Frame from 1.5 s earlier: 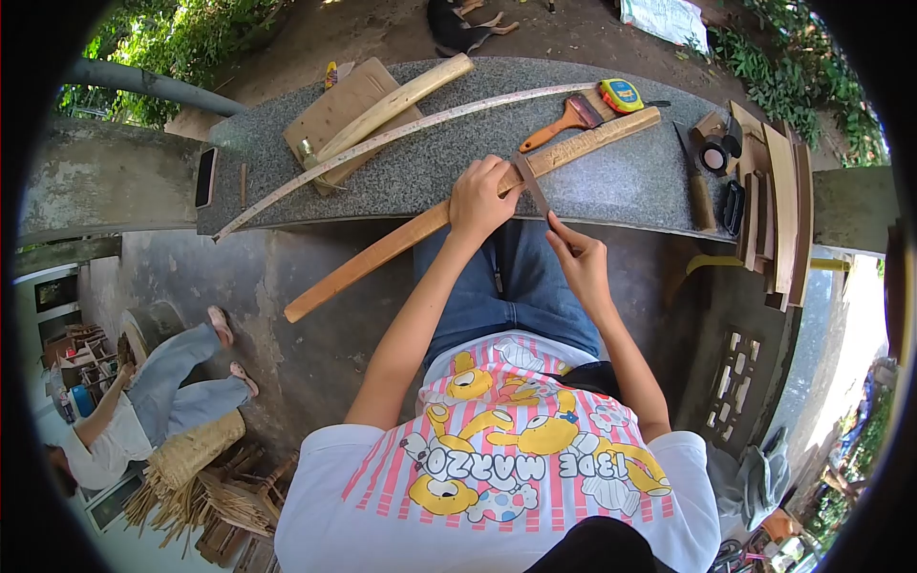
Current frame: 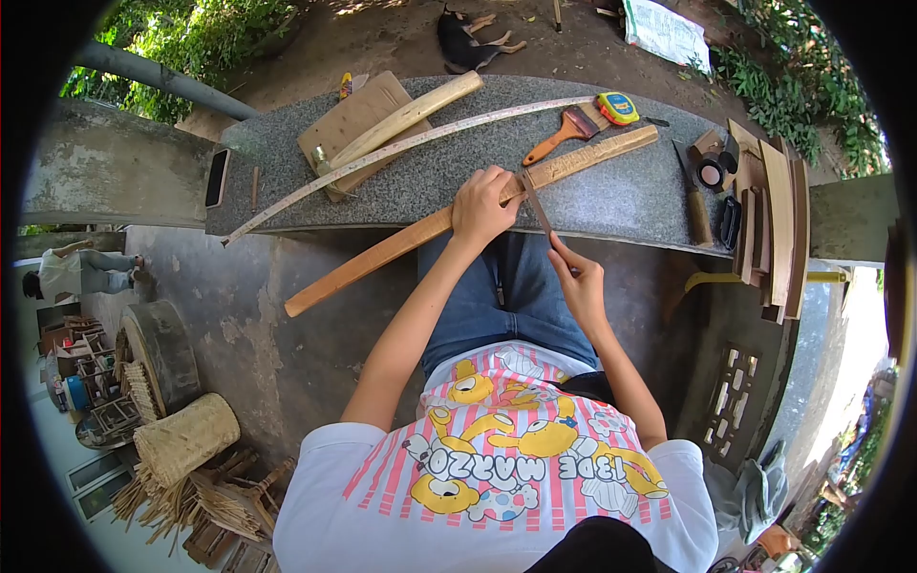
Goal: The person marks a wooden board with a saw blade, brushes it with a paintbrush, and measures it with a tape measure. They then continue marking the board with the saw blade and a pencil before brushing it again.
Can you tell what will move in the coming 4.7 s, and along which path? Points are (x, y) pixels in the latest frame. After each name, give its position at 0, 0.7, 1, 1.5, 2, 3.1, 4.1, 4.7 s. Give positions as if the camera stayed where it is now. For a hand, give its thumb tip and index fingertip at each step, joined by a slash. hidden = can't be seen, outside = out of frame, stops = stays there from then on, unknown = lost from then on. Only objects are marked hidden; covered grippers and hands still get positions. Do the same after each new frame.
metal saw blade: (540, 212) (529, 192) (536, 204) (527, 186) (530, 177) (498, 169) stops
orange-handled paintbrush: (566, 132) (566, 132) (566, 132) (566, 132) (566, 132) (554, 116) (560, 144) (585, 138)
left hand: (521, 198)/(510, 179) (520, 200)/(512, 181) (521, 199)/(512, 180) (521, 201)/(513, 182) (524, 204)/(514, 185) (481, 223)/(468, 200) stops
right hand: (550, 251)/(554, 232) (542, 237)/(545, 216) (548, 248)/(550, 228) (540, 231)/(544, 212) (544, 216)/(547, 198) (571, 140)/(545, 126) (559, 144)/(550, 132) (577, 136)/(579, 138)

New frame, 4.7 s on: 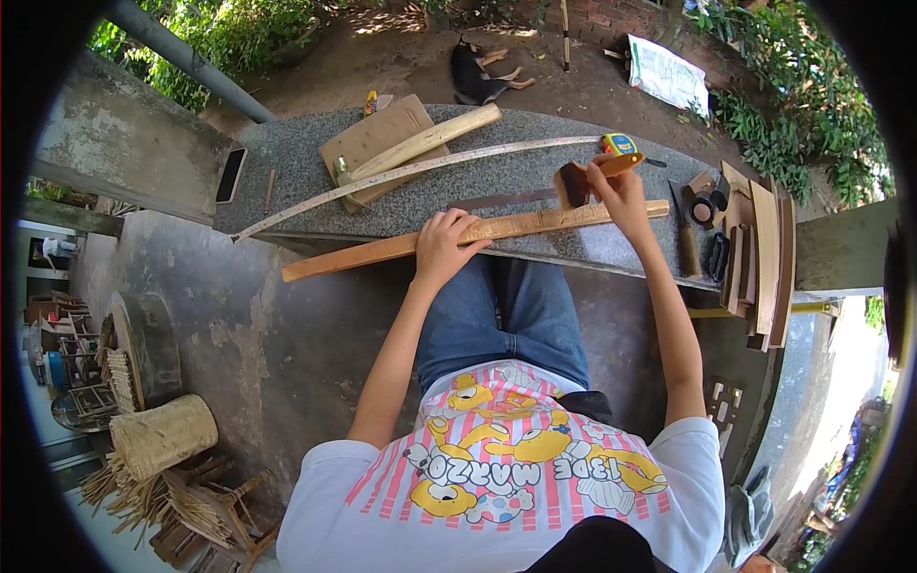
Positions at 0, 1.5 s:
orange-handled paintbrush: (593, 173) (567, 205)
right hand: (586, 171)/(587, 173) (566, 198)/(566, 199)

